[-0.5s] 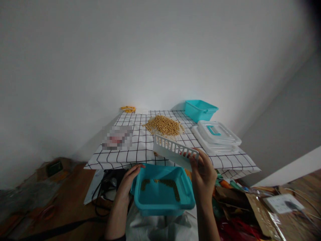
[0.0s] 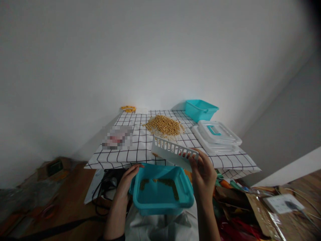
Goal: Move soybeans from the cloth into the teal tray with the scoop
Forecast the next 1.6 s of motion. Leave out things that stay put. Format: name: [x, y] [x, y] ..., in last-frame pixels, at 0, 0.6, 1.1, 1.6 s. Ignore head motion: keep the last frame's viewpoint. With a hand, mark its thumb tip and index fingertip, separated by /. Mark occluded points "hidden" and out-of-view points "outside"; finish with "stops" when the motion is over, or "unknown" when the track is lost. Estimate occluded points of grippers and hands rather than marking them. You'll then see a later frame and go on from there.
white slotted plastic scoop: [174, 153] [173, 154] [176, 155] [182, 152]
right hand: [190, 158]/[189, 152] [191, 158]/[190, 152] [194, 157]/[193, 153] [200, 157]/[200, 152]

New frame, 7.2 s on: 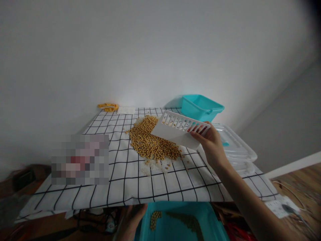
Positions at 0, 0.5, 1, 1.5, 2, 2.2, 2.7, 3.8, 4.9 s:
white slotted plastic scoop: [179, 130] [181, 134] [182, 137] [181, 139] [182, 143] [183, 145] [184, 151] [188, 154] [186, 162]
pile of soybeans: [152, 139] [152, 139] [152, 139] [153, 139] [154, 139] [154, 140] [155, 141] [157, 143] [158, 145]
right hand: [190, 131]/[198, 130] [191, 136]/[198, 135] [191, 138]/[197, 136] [191, 140]/[198, 139] [193, 145]/[200, 144] [193, 146]/[200, 146] [196, 150]/[202, 150] [199, 155]/[209, 156] [200, 162]/[206, 163]

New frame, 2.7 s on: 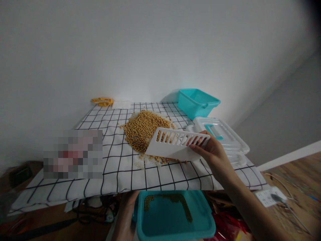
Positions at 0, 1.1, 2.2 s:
white slotted plastic scoop: [177, 144] [180, 147] [178, 155]
right hand: [188, 143]/[194, 143] [191, 147]/[201, 148] [191, 154]/[197, 156]

